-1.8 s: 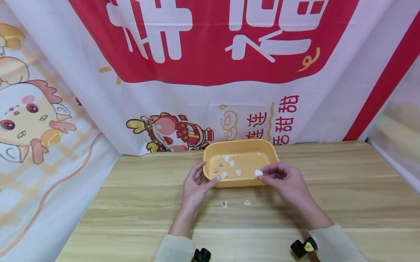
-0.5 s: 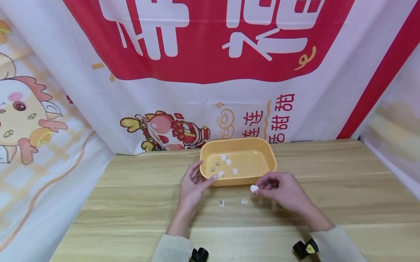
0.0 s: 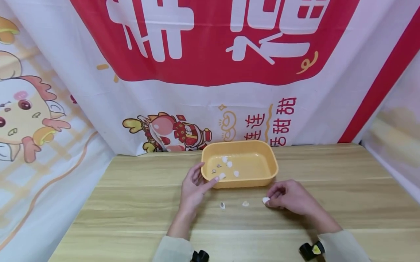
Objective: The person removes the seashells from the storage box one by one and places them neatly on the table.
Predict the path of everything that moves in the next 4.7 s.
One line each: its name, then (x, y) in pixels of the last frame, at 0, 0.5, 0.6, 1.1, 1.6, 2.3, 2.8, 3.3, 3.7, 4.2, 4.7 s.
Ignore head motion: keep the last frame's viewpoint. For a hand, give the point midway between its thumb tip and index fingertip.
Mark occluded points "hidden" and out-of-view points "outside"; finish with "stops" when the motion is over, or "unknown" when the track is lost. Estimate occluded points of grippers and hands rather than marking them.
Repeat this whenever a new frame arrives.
right hand: (262, 201) (263, 202) (263, 202) (264, 203) (267, 193) (266, 185) (267, 182) (266, 181) (263, 178) (243, 162) (232, 171)

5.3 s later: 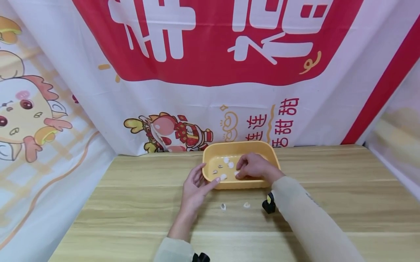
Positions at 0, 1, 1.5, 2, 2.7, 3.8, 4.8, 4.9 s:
white seashell: (237, 173) (237, 173) (237, 173) (237, 172) (233, 159) (240, 176) (227, 217) (226, 219)
right hand: (233, 173) (235, 174) (235, 173) (235, 172) (232, 160) (238, 176) (226, 217) (225, 219)

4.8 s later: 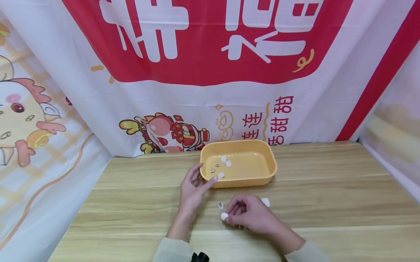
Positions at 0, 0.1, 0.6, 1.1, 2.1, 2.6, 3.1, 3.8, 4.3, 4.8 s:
right hand: (223, 216) (222, 218) (219, 222) (219, 223) (219, 221) (226, 205) (241, 187) (231, 174) (220, 171) (218, 174)

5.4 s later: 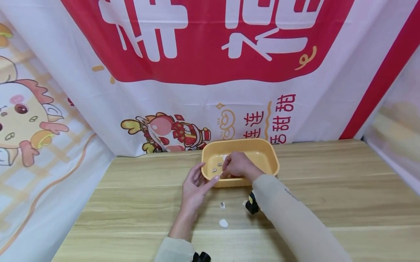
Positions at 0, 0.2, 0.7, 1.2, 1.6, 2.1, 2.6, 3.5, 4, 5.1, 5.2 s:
white seashell: hidden hidden hidden hidden hidden (224, 160) (228, 159) (237, 179) (242, 198) (249, 217) (249, 217)
right hand: (219, 173) (219, 174) (220, 175) (220, 174) (220, 174) (221, 163) (226, 160) (235, 178) (239, 198) (245, 218) (245, 218)

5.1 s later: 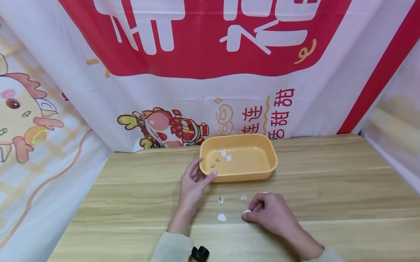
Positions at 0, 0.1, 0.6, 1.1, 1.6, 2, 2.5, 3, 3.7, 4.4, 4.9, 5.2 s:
right hand: (243, 214) (243, 214) (243, 214) (243, 213) (247, 206) (255, 191) (258, 184) (243, 164) (227, 159) stops

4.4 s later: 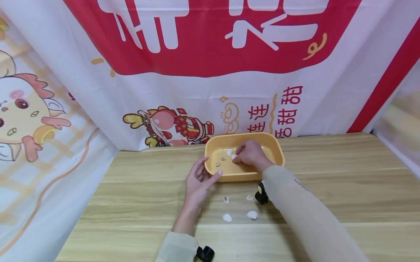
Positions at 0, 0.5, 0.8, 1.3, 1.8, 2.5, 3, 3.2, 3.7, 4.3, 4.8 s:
white seashell: (234, 156) (234, 157) (234, 157) (233, 157) (233, 157) (232, 157) (231, 156) (230, 152) (235, 142) (254, 168) (273, 204)
right hand: (232, 158) (233, 158) (232, 158) (231, 158) (229, 159) (229, 159) (227, 158) (226, 153) (231, 142) (252, 167) (269, 201)

